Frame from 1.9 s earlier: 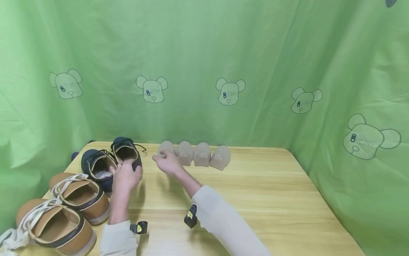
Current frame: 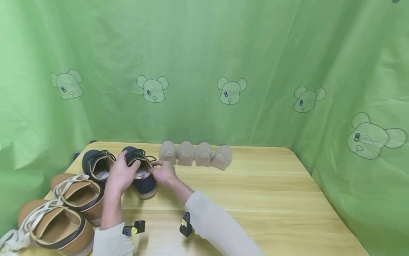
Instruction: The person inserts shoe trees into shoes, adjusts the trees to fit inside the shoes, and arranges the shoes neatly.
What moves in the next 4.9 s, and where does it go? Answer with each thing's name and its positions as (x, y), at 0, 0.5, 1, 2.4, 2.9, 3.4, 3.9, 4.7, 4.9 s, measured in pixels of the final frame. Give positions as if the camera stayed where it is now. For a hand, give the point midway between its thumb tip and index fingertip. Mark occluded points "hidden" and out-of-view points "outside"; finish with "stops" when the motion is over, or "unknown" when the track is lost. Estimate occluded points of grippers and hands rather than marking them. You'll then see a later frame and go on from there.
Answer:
navy lace-up shoe: (141, 171) (144, 175) (145, 177) (187, 175) (195, 184) (195, 190) (197, 194) stops
left hand: (143, 155) (142, 164) (146, 172) (186, 163) (196, 171) (196, 179) (199, 182) stops
right hand: (162, 167) (166, 170) (167, 172) (208, 172) (216, 181) (217, 186) (218, 189) (216, 192) (216, 192)

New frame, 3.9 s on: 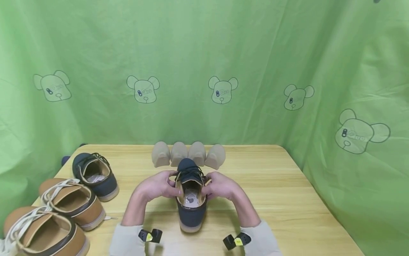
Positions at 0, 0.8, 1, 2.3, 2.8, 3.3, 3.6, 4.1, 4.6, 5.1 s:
left hand: (193, 182) (191, 183) (191, 183) (199, 190) (200, 192) unknown
right hand: (212, 189) (210, 191) (209, 191) (210, 191) (210, 191) (210, 191) (210, 191) (218, 161) (222, 150) (225, 150)

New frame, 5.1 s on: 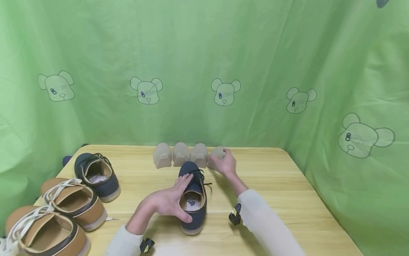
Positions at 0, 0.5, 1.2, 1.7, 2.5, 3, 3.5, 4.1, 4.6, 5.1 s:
beige shoe tree: (217, 156) (217, 156) (218, 156) (217, 156) (219, 155) (219, 153) (219, 151) (213, 150) (206, 154) (207, 159)
right hand: (227, 152) (226, 155) (228, 158) (227, 161) (229, 157) (231, 157) (231, 155) (226, 152) (222, 155) (222, 159)

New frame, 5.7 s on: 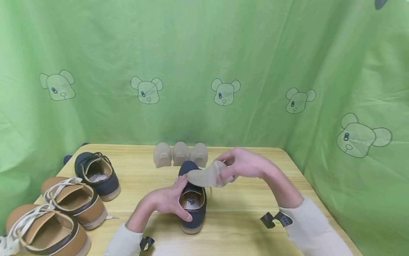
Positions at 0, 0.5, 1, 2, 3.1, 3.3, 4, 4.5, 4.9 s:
beige shoe tree: (210, 176) (209, 186) (206, 193) (197, 197) (193, 197) (190, 197) stops
right hand: (226, 174) (227, 183) (223, 190) (211, 197) (202, 199) (201, 198) (199, 196) stops

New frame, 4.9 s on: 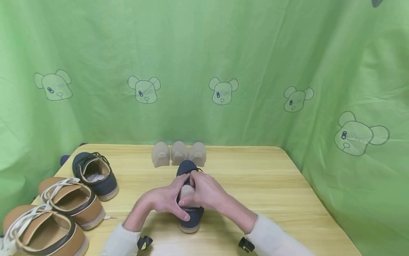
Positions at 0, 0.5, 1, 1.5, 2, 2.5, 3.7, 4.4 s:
right hand: (196, 194) (198, 189) (201, 179) stops

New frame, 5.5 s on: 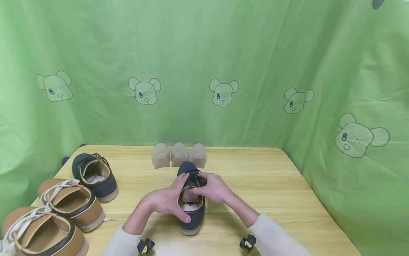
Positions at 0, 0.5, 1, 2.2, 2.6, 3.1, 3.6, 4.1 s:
beige shoe tree: (190, 196) (190, 195) (189, 193) (189, 192) (190, 191) (190, 191) (190, 191) (195, 189)
left hand: (199, 193) (199, 193) (199, 193) (199, 191) (195, 180) (199, 188) (195, 191) (200, 188)
right hand: (202, 186) (204, 183) (204, 181) (204, 180) (208, 182) (207, 191) (208, 194) (214, 188)

